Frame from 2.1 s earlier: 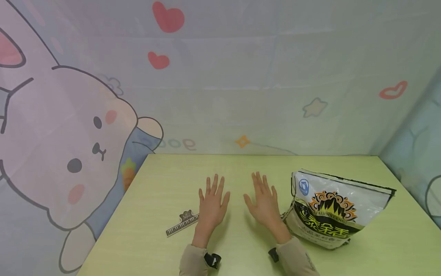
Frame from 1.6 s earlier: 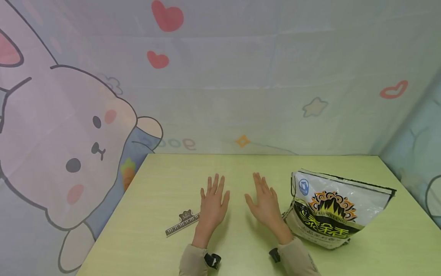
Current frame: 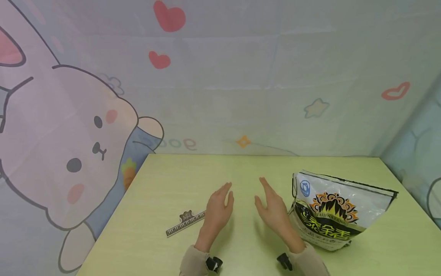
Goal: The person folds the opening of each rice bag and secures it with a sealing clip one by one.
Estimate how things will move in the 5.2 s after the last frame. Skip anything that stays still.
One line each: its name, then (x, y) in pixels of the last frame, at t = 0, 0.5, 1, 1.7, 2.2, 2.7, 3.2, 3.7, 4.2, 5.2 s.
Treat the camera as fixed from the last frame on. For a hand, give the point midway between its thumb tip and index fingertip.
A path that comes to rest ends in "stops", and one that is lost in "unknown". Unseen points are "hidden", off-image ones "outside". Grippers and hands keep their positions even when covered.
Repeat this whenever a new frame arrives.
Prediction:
left hand: (230, 184) (234, 188) (239, 190) (246, 195) (251, 196) (255, 195) (258, 194) (260, 193) (265, 194) (276, 194)
right hand: (254, 183) (255, 186) (260, 188) (265, 189) (267, 192) (271, 192) (279, 191) (285, 193) (295, 191) (304, 188)

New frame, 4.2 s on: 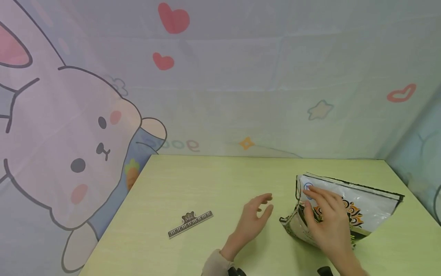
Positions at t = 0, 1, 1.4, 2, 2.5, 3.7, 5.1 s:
left hand: (268, 196) (279, 196) (282, 197) (285, 195) (290, 195) (296, 193) (295, 193)
right hand: (299, 194) (308, 190) (315, 186) (316, 184) (314, 180) (313, 176) (312, 182)

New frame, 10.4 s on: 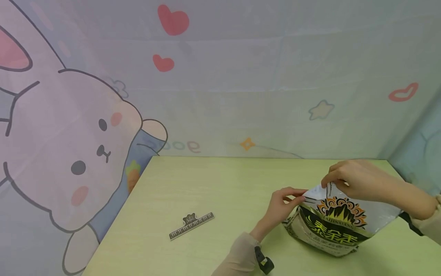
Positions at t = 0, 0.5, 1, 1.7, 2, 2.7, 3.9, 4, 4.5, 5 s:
white and green rice bag: (340, 216) (340, 215) (341, 215) (340, 224) (339, 232) (340, 232) (338, 230) stops
left hand: (299, 192) (300, 190) (302, 189) (304, 195) (302, 201) (301, 202) (298, 200) stops
right hand: (319, 181) (317, 187) (312, 186) (312, 190) (312, 195) (315, 196) (316, 195) (318, 195) (322, 195) (318, 193)

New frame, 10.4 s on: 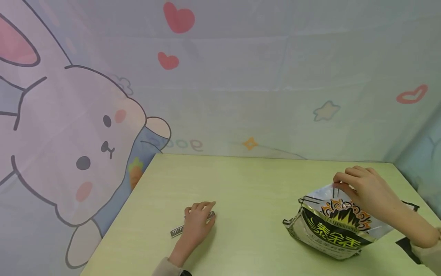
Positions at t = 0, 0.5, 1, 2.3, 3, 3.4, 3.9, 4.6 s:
piano-pattern sealing clip: (192, 224) (192, 224) (192, 224) (193, 222) (194, 222) (195, 223) (196, 222) (201, 214)
left hand: (214, 205) (202, 209) (197, 212) (194, 216) (195, 211) (196, 212) (198, 213) (202, 207)

